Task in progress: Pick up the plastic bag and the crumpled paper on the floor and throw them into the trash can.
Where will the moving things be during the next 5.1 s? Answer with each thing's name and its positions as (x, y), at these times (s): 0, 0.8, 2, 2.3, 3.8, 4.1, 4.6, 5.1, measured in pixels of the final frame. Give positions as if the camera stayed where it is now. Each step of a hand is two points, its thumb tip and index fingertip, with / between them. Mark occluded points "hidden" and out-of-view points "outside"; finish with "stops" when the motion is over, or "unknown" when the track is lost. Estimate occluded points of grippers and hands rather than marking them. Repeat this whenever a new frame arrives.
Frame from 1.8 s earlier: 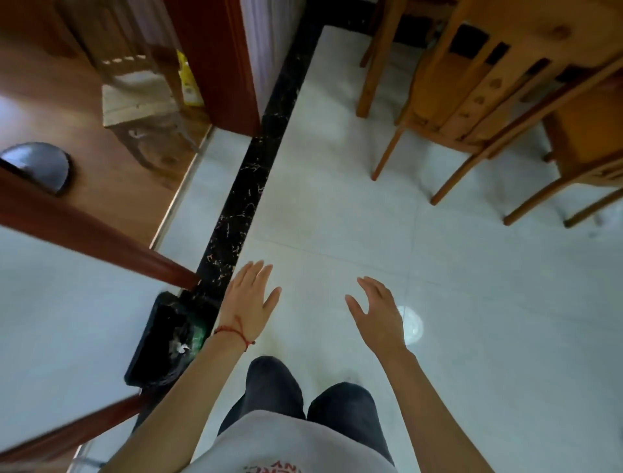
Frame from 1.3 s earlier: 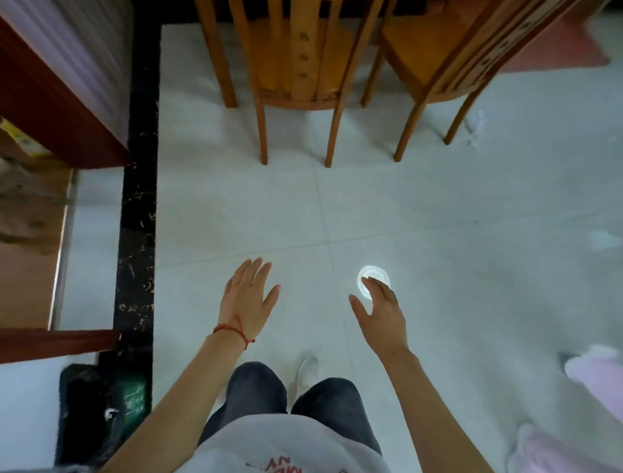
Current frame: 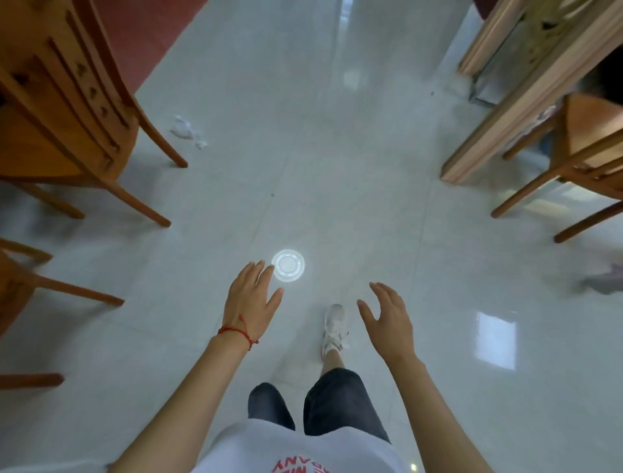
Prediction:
left hand: (278, 288)/(269, 266) (350, 107)/(335, 108) outside outside outside outside outside/(171, 17) (178, 56)/(179, 73)
right hand: (361, 299)/(371, 280) (410, 124)/(416, 117) outside outside outside outside outside (173, 44)/(164, 49)

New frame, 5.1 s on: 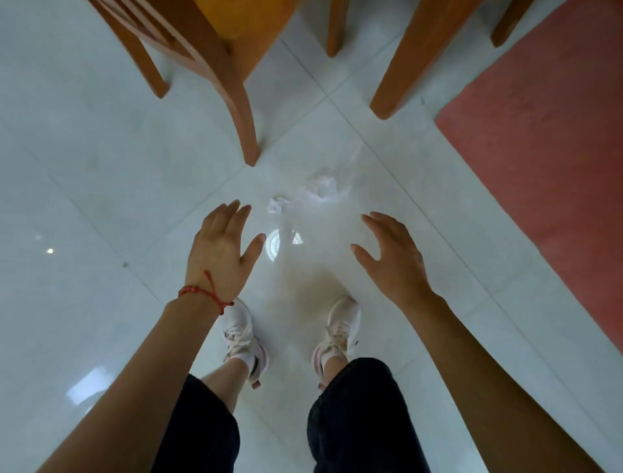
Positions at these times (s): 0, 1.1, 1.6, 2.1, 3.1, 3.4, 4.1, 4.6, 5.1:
crumpled white paper: (277, 205) (281, 205) (275, 208) (274, 210) (227, 216) (144, 231) hidden hidden hidden
translucent plastic bag: (324, 185) (324, 185) (324, 185) (317, 186) (320, 204) (299, 217) hidden hidden hidden
left hand: (263, 233)/(245, 213) (286, 210)/(280, 201) (276, 208)/(273, 203) (277, 211)/(274, 208) (226, 214)/(220, 207) (135, 225)/(126, 205) unknown
right hand: (354, 243)/(364, 213) (330, 200)/(331, 176) (317, 205)/(314, 178) (311, 199)/(316, 187) (293, 215)/(303, 206) (241, 232)/(270, 221) unknown

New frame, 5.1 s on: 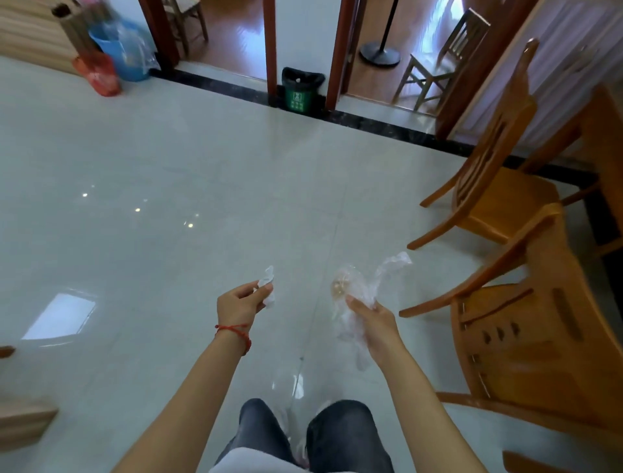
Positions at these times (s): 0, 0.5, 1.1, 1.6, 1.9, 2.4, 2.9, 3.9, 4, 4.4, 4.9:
crumpled white paper: (267, 284) (278, 209) (278, 126) (278, 75) (290, 52) (287, 31) (286, 29) (292, 63) stops
translucent plastic bag: (356, 302) (349, 196) (333, 104) (324, 54) (332, 27) (324, 11) (318, 8) (316, 49) (317, 52) (313, 52) (305, 56)
left hand: (271, 286)/(269, 283) (285, 188)/(281, 187) (283, 95)/(279, 98) (283, 39)/(279, 42) (296, 16)/(292, 20) outside outside (296, 37)/(294, 43) (296, 37)/(295, 42) (297, 39)/(294, 42) (290, 41)/(285, 49)
right hand: (345, 298)/(350, 296) (339, 188)/(341, 194) (327, 97)/(327, 102) (318, 47)/(320, 51) (325, 21)/(327, 24) (320, 1)/(322, 11) (315, 2)/(315, 6) (314, 44)/(314, 48) (314, 46)/(314, 52) (311, 48)/(311, 50) (305, 47)/(304, 57)

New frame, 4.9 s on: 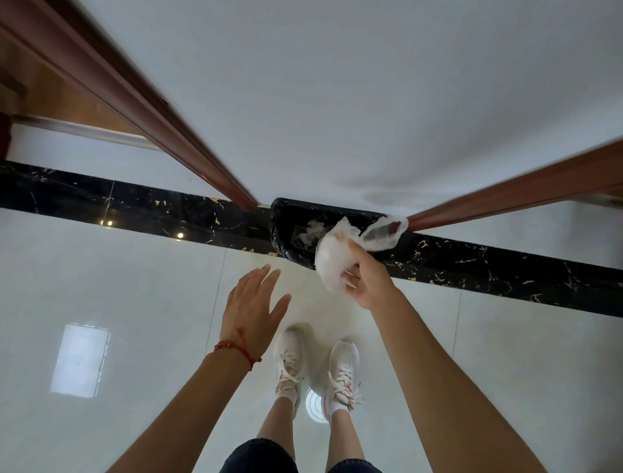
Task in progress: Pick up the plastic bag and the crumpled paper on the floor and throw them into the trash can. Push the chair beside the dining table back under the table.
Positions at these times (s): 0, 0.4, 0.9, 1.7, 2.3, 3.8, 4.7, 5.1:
translucent plastic bag: (341, 254) (331, 240) (331, 240) hidden hidden hidden hidden hidden
left hand: (289, 295)/(274, 278) (282, 293)/(266, 273) (306, 348)/(281, 307) unknown
right hand: (343, 241)/(340, 253) (346, 272)/(361, 256) (418, 334)/(441, 281) outside unknown

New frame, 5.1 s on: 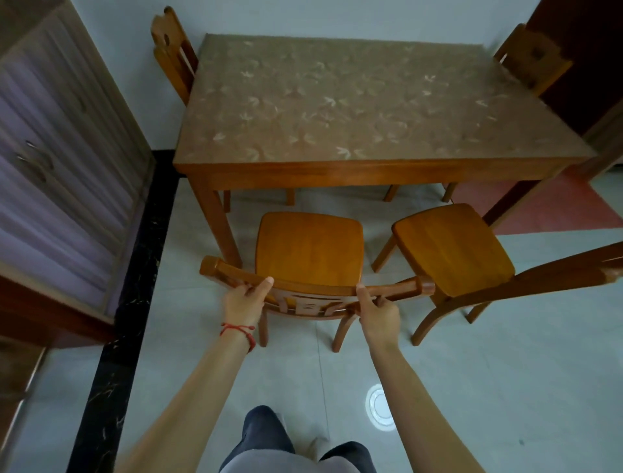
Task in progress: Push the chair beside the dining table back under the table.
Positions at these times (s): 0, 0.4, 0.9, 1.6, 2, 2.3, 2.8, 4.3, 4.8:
wooden dining chair: (309, 278) (308, 274) (310, 255) (323, 219) (317, 201) (317, 192) (318, 184) (450, 208) (450, 208)
left hand: (270, 274)/(269, 291) (274, 269)/(271, 285) (288, 240)/(285, 258) (308, 190)/(308, 203) (300, 167)/(300, 181) (298, 153)/(298, 167) (296, 147)/(296, 162) (476, 255)/(476, 229) outside/(621, 397)
right hand: (361, 284)/(355, 304) (366, 278)/(358, 294) (373, 245)/(367, 255) (376, 191)/(374, 203) (364, 167)/(362, 178) (359, 155)/(357, 168) (358, 148)/(355, 163) (528, 306)/(556, 309) outside

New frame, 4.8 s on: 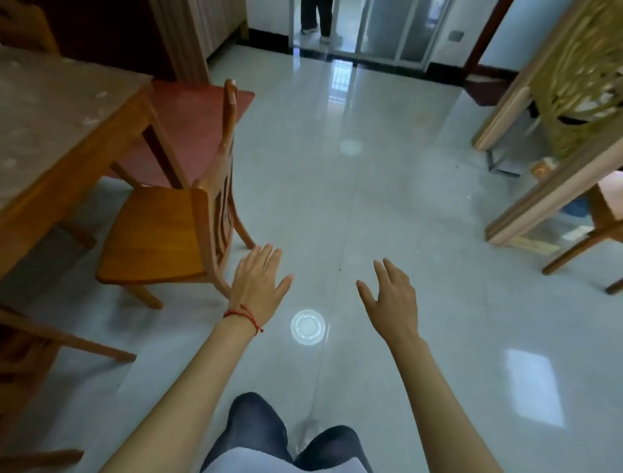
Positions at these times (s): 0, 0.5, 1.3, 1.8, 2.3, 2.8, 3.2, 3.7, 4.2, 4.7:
wooden dining chair: (185, 234) (185, 234) (185, 234) (185, 234) (185, 234) (185, 234) (191, 227) (191, 229) (167, 229) (147, 227)
left hand: (290, 277)/(275, 258) (336, 207)/(326, 188) (346, 132)/(335, 121) (321, 126)/(301, 122) (278, 140)/(254, 142) (261, 154)/(240, 162) (230, 137)/(228, 148) (207, 144)/(220, 158) (164, 144)/(180, 159) (118, 143)/(133, 161)
right hand: (360, 284)/(377, 264) (390, 222)/(404, 209) (389, 135)/(395, 128) (351, 110)/(348, 102) (294, 116)/(282, 108) (263, 119)/(247, 114) (234, 101)/(239, 117) (220, 110)/(228, 118) (185, 112)/(196, 117) (149, 110)/(159, 116)

